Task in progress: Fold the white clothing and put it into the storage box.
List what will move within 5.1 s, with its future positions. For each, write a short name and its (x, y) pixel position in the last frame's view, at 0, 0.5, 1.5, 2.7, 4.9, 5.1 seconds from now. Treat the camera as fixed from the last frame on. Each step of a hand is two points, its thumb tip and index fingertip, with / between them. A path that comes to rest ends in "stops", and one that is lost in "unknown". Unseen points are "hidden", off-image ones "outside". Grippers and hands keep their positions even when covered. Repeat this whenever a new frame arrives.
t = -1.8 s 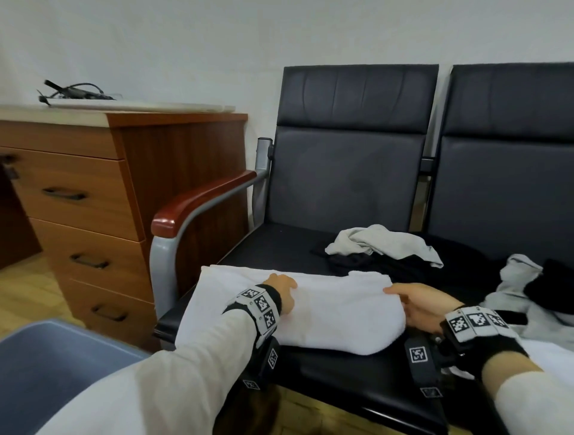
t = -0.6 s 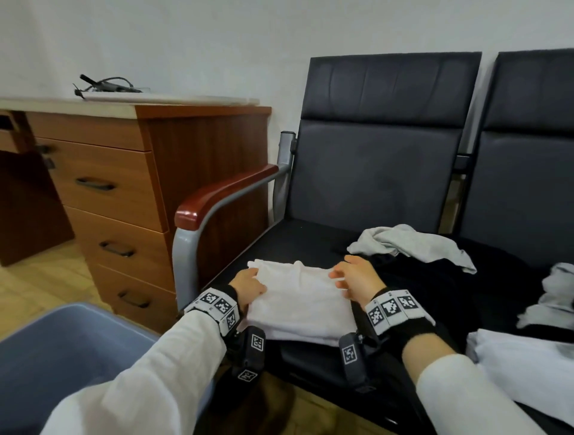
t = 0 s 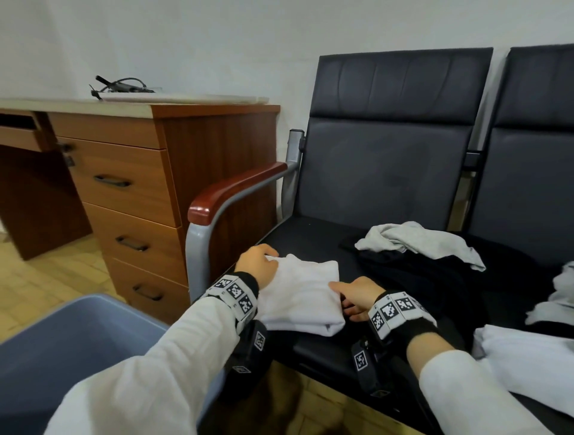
white garment: (300, 294) (301, 297) (288, 287) (319, 286) outside outside
left hand: (271, 261)/(277, 255) (290, 277)/(284, 271) (273, 277)/(273, 268) (312, 275)/(307, 284) unknown
right hand: (328, 282)/(343, 291) (319, 301)/(331, 301) (316, 273)/(308, 261) (332, 259)/(332, 264) (145, 417)/(157, 423) (149, 408)/(165, 410)

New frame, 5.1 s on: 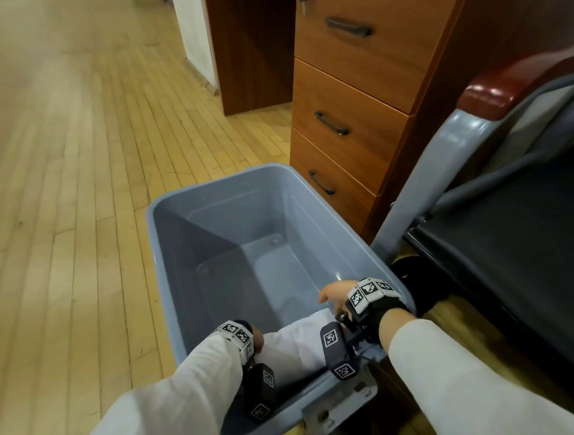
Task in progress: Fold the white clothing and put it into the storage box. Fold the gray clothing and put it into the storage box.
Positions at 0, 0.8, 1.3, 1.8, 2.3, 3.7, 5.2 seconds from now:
white garment: (294, 347) (345, 370) hidden hidden hidden hidden hidden
left hand: (261, 333)/(255, 332) (467, 166)/(482, 184) outside outside outside outside outside
right hand: (319, 297)/(335, 309) outside outside outside outside outside outside

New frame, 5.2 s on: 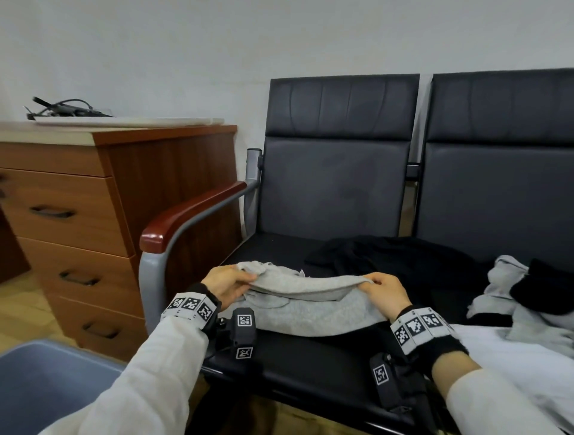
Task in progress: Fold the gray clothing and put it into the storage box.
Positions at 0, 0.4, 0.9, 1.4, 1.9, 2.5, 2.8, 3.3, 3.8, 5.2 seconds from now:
gray garment: (307, 300) (291, 295) (288, 295) (287, 295) (288, 296) (285, 300) (286, 280) (297, 208) (303, 288) (279, 338)
left hand: (254, 281)/(255, 271) (217, 267)/(217, 274) (192, 266)/(195, 269) (192, 245)/(198, 257) (195, 264)/(199, 265) (192, 277)/(193, 270) (177, 229)/(179, 230) (87, 46)/(102, 62) (171, 135)/(158, 142) (160, 265)/(164, 269)
right hand: (361, 283)/(356, 285) (367, 288)/(368, 290) (385, 284)/(383, 280) (396, 281)/(396, 277) (408, 287)/(402, 276) (399, 292)/(395, 286) (412, 260)/(411, 260) (551, 76)/(537, 80) (458, 132)/(492, 161) (396, 290)/(383, 292)

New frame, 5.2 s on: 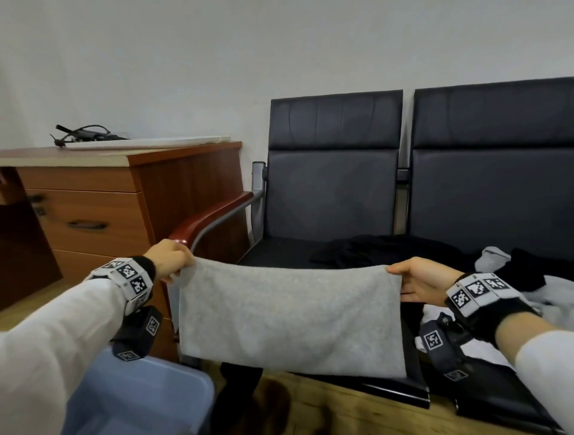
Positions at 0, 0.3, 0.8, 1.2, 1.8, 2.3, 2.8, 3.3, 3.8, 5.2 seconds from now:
gray garment: (291, 318) (296, 316) (303, 320) (320, 315) (339, 303) (284, 311) (299, 310) (304, 305) (274, 305) (297, 312)
left hand: (190, 261)/(193, 265) (216, 263)/(213, 264) (256, 279)/(260, 284) (294, 315)/(289, 293) (329, 296)/(321, 283) (272, 280)/(279, 291) (258, 297)/(252, 285) (292, 283)/(293, 299) (268, 291)/(267, 293) (292, 296)/(299, 296)
right hand: (387, 273)/(377, 277) (373, 278)/(372, 281) (353, 310)/(369, 308) (360, 295)/(360, 299) (352, 254)/(351, 249) (287, 270)/(302, 259) (331, 307)/(338, 308) (311, 286)/(306, 286) (298, 281)/(294, 271) (314, 270)/(308, 274)

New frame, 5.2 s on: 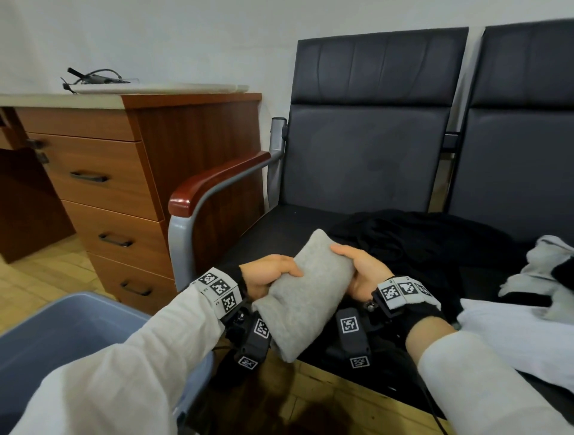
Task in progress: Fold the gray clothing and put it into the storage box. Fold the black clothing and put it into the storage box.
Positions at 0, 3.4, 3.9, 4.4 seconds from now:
gray garment: (307, 294) outside hidden hidden
left hand: (303, 274)/(311, 274) (89, 392)/(82, 404) (288, 239)/(295, 242) (328, 256)/(335, 253)
right hand: (331, 247)/(324, 250) (144, 332)/(138, 335) (356, 240)/(348, 234) (409, 266)/(423, 256)

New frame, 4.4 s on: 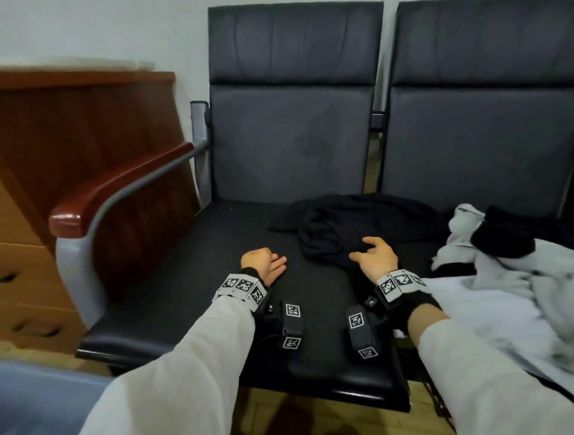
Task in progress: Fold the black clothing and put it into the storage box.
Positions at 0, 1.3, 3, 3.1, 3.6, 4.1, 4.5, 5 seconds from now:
black garment: (339, 231) (285, 280) (293, 276) (295, 276) (292, 244) (288, 270) (285, 282) (282, 283)
left hand: (269, 257)/(276, 251) (239, 244)/(229, 231) (217, 248)/(187, 243) (233, 265)/(207, 270) (175, 211)/(193, 210) (179, 249)/(176, 247) (197, 276)/(178, 270) (172, 268)/(187, 243)
right hand: (351, 254)/(363, 241) (292, 294)/(311, 296) (371, 236)/(383, 225) (365, 242)/(369, 223) (394, 215)/(399, 210) (400, 244)/(394, 241) (374, 252)/(378, 264) (374, 246)/(376, 255)

